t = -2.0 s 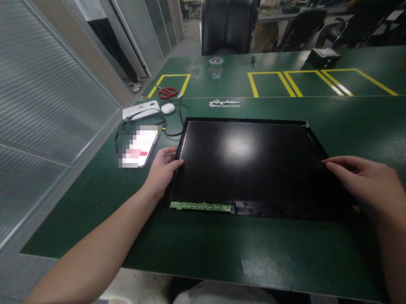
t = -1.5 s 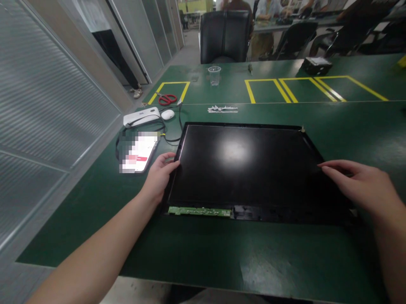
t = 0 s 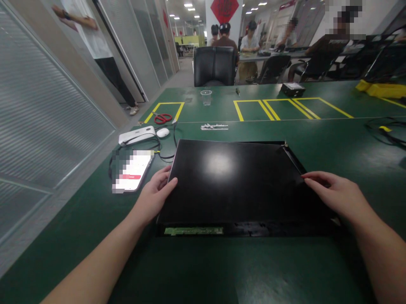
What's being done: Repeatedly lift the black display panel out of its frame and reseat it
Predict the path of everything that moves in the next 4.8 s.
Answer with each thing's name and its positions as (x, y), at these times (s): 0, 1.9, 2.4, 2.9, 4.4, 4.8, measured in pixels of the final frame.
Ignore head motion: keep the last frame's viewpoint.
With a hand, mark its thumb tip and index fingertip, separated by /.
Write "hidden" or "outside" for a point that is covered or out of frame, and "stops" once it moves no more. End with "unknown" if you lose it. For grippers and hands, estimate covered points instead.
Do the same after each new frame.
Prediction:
black display panel: (235, 179) hidden hidden (352, 154) (253, 176) (223, 172)
left hand: (183, 178)/(180, 179) (183, 187)/(195, 185) (189, 190)/(197, 189) (191, 193)/(198, 190) (161, 172)/(166, 165) (142, 167)/(147, 156)

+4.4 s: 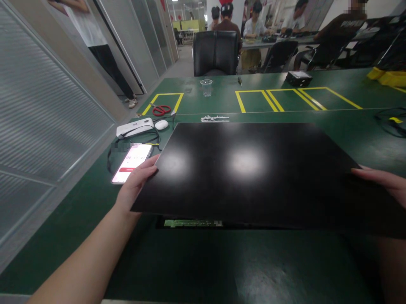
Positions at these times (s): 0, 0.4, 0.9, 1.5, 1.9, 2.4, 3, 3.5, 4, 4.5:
black display panel: (254, 169) (223, 165) (228, 168) (231, 169) (231, 170) (234, 170) (236, 171) stops
left hand: (158, 165)/(165, 157) (139, 159)/(144, 147) (151, 166)/(155, 151) (164, 169)/(160, 158) (165, 168)/(162, 158) (174, 171)/(168, 159) (177, 174)/(171, 162) (178, 172)/(172, 161) (180, 176)/(174, 165) (180, 177)/(174, 165)
right hand: (339, 172)/(336, 170) (322, 170)/(311, 161) (320, 167)/(323, 153) (319, 165)/(320, 154) (319, 166)/(319, 155) (319, 166)/(320, 155) (316, 167)/(318, 157) (313, 170)/(315, 163) (310, 172)/(311, 165) (310, 172)/(309, 167)

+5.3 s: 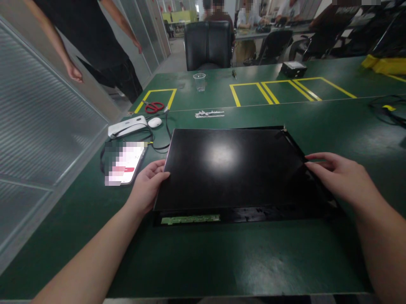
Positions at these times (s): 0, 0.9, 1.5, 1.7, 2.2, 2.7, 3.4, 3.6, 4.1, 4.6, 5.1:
left hand: (174, 173)/(169, 163) (174, 174)/(170, 163) (175, 174)/(171, 163) (175, 173)/(171, 162) (176, 170)/(172, 158) (175, 174)/(173, 163) stops

